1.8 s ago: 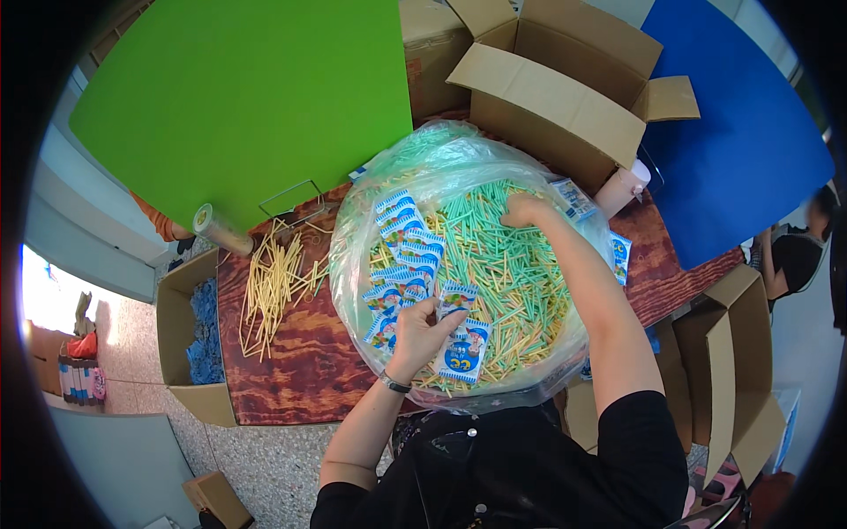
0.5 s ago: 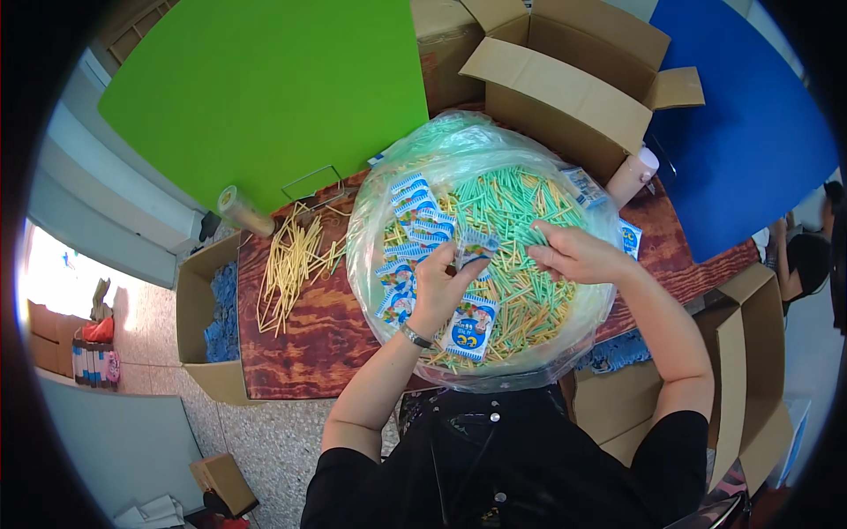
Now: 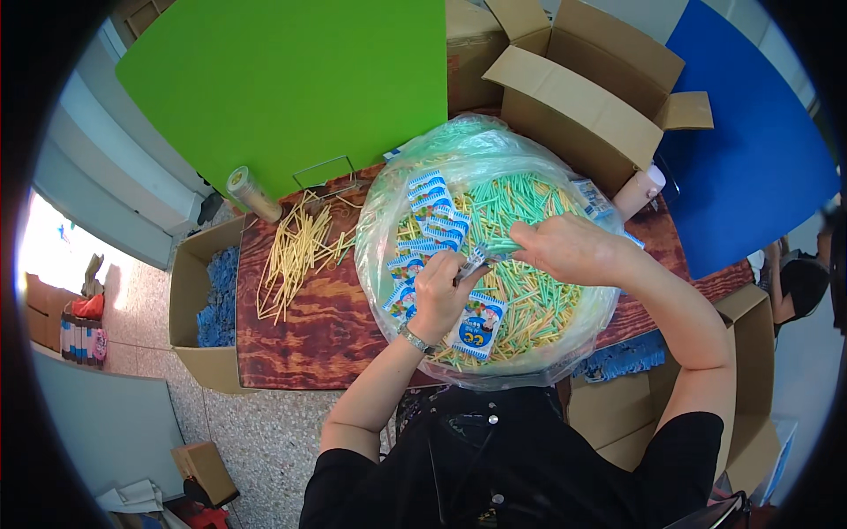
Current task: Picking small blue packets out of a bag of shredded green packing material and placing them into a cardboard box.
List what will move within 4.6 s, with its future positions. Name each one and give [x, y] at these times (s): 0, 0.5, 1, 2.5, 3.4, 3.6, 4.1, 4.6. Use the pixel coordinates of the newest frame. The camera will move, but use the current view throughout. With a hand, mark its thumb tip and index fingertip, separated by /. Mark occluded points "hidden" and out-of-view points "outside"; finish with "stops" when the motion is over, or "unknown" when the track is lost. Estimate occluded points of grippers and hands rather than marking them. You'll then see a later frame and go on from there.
blue and white candy packet: [472, 262] [476, 268] [431, 289] [446, 276] hidden hidden hidden hidden
blue and white candy packet: [478, 325] [478, 325] [478, 325] [481, 297] [485, 290] [484, 286] [495, 265] [483, 266]
handful of green candy sticks: [500, 246] [486, 259] hidden hidden hidden hidden hidden hidden
handful of green candy sticks: hidden hidden hidden hidden hidden [550, 203] [556, 220] [509, 246]
left hand: [483, 271]/[468, 262] [480, 279]/[469, 263] [437, 308]/[433, 291] [478, 312]/[467, 315] [486, 296]/[463, 305] [486, 294]/[467, 299] [493, 274]/[480, 268] [490, 276]/[475, 269]
right hand: [520, 261]/[531, 245] [508, 272]/[504, 244] [458, 291]/[450, 271] [492, 298]/[493, 283] [553, 215]/[562, 210] [556, 212]/[562, 209] [552, 236]/[554, 245] [525, 256]/[532, 246]

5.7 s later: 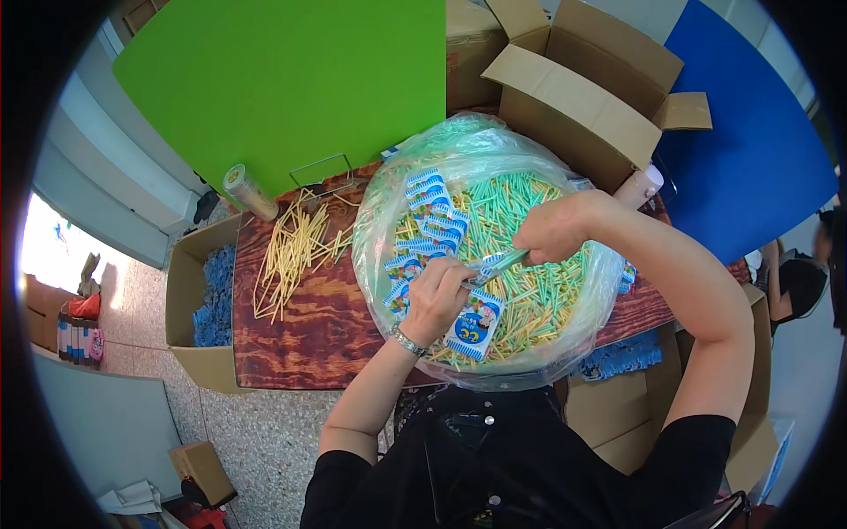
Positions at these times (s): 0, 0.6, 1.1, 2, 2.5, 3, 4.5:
blue and white candy packet: [487, 268] [479, 272] [444, 266] [432, 291] [440, 287] [441, 285] hidden
bunch of blue and white packets: [427, 238] [427, 238] [427, 238] [427, 238] [427, 238] [428, 256] [434, 264]
handful of green candy sticks: [506, 261] [478, 257] [454, 254] hidden hidden hidden hidden
left hand: [466, 280]/[467, 273] [467, 281]/[478, 258] [458, 283]/[448, 261] [405, 306]/[396, 282] [409, 314]/[404, 294] [396, 306]/[391, 293] [422, 305]/[416, 283]
right hand: [530, 267]/[542, 259] [508, 267]/[502, 255] [475, 275]/[439, 228] [449, 279]/[437, 271] [451, 307]/[448, 289] [454, 302]/[453, 280] [437, 265]/[426, 260]

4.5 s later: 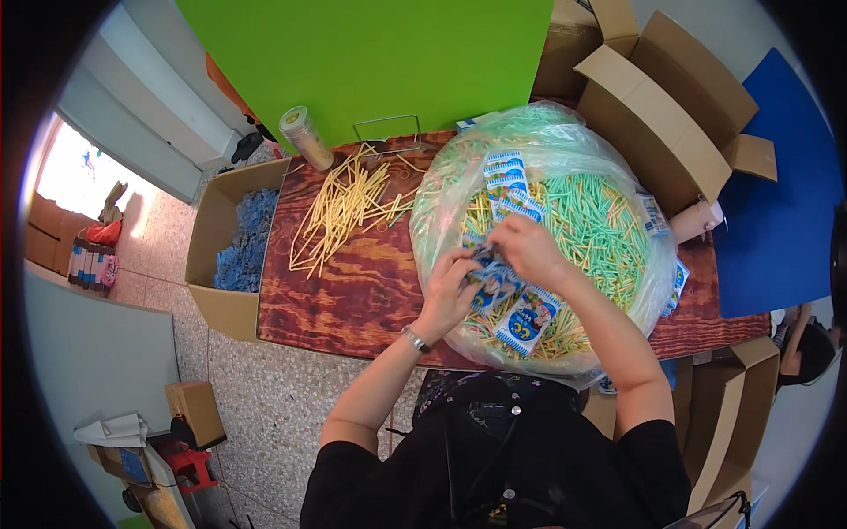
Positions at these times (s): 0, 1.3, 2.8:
left hand: [478, 288]/[478, 265] [492, 276]/[487, 253] [508, 285]/[485, 211]
right hand: [503, 250]/[493, 243] [516, 200]/[511, 188] [525, 279]/[518, 212]

